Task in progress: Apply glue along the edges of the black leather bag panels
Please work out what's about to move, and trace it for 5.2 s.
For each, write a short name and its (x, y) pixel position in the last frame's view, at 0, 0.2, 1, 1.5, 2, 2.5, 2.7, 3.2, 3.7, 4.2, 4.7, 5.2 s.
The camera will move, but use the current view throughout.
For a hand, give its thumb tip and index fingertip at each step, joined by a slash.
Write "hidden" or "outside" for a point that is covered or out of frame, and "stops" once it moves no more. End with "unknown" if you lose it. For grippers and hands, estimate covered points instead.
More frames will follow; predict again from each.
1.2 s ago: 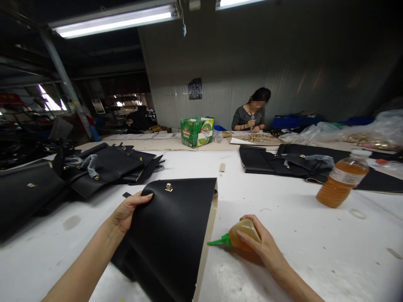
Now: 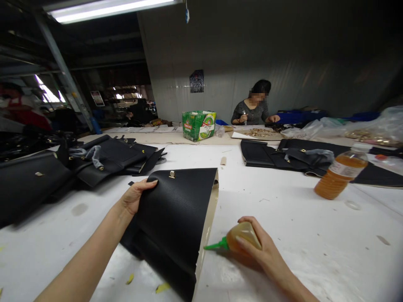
black leather bag with gold clasp: (173, 226) (172, 230) (175, 228) (175, 227) (174, 226) (173, 171) (174, 186) (174, 204) stops
glue squeeze bottle with green nozzle: (242, 240) (236, 264) (239, 257) (243, 257) (241, 263) (281, 235) (279, 236) (242, 204) (240, 202) (240, 206) (243, 214) (241, 206)
left hand: (157, 186)/(163, 179) (157, 186)/(163, 179) (163, 185)/(169, 175) (171, 177)/(175, 173) (175, 169)/(177, 170) (148, 142)/(148, 133) (144, 177)/(145, 167) (147, 202)/(151, 190) (148, 203)/(152, 192) stops
right hand: (238, 238)/(240, 227) (234, 252)/(235, 238) (237, 250)/(237, 239) (237, 249)/(239, 237) (235, 255)/(237, 243) (282, 226)/(276, 219) (281, 225)/(276, 220) (241, 199)/(245, 194) (237, 200)/(241, 195) (239, 204)/(242, 198) (240, 209)/(241, 203) (239, 203)/(242, 197)

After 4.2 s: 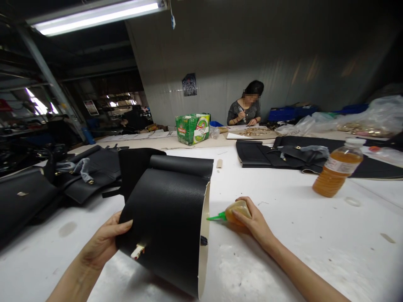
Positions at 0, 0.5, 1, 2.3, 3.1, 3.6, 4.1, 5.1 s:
glue squeeze bottle with green nozzle: (237, 214) (240, 222) (239, 214) (245, 231) (245, 241) (247, 253) (248, 246) (245, 253)
left hand: (136, 221)/(140, 207) (136, 221)/(141, 207) (136, 221)/(142, 207) (138, 225)/(143, 211) (138, 221)/(145, 205) (143, 217)/(151, 203) (144, 215)/(150, 197) (146, 214)/(151, 198)
right hand: (236, 211)/(239, 204) (237, 217)/(238, 210) (236, 210)/(239, 203) (243, 227)/(246, 220) (244, 237)/(246, 227) (244, 244)/(245, 233) (244, 241)/(245, 229) (241, 247)/(243, 235)

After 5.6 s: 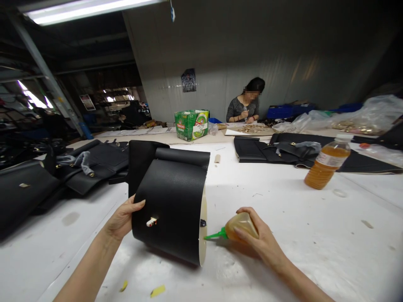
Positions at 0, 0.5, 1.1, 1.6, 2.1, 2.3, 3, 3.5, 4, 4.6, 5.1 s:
black leather bag with gold clasp: (169, 201) (171, 199) (171, 198) (164, 209) (160, 223) (158, 229) (171, 231) (173, 243) (160, 252) (147, 261) (146, 264)
glue squeeze bottle with green nozzle: (240, 228) (254, 222) (253, 225) (243, 237) (245, 244) (249, 264) (273, 261) (266, 265) (261, 262) (256, 273) outside
left hand: (147, 202)/(150, 191) (149, 194)/(155, 178) (154, 184)/(156, 173) (142, 209)/(141, 194) (131, 237)/(133, 221) (130, 246)/(132, 226) (142, 230)/(149, 212) (148, 237)/(154, 214) unknown
right hand: (236, 224)/(239, 214) (253, 213)/(248, 209) (250, 217)/(250, 214) (242, 230)/(243, 223) (242, 242)/(244, 231) (245, 255)/(244, 245) (269, 247)/(265, 240) (263, 255)/(262, 247) (258, 256)/(259, 244) (251, 272)/(251, 256) outside/(248, 279)

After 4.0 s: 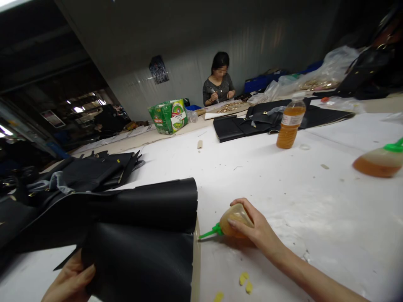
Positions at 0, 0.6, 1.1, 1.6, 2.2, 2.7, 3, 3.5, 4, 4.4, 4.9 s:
black leather bag with gold clasp: (145, 241) (136, 252) (136, 255) (138, 253) (138, 250) (144, 241) (149, 239) (108, 192) (118, 258) (118, 262) (120, 267)
glue squeeze bottle with green nozzle: (235, 222) (231, 232) (231, 265) (230, 249) (228, 229) (265, 218) (268, 218) (259, 197) (223, 210) (199, 213) (198, 232)
right hand: (231, 218)/(234, 209) (225, 233)/(228, 220) (224, 257)/(225, 238) (222, 242)/(222, 228) (222, 224)/(223, 214) (263, 208)/(256, 206) (266, 207)/(259, 205) (258, 186)/(251, 184) (218, 205)/(220, 198) (194, 208)/(200, 199) (190, 232)/(197, 219)

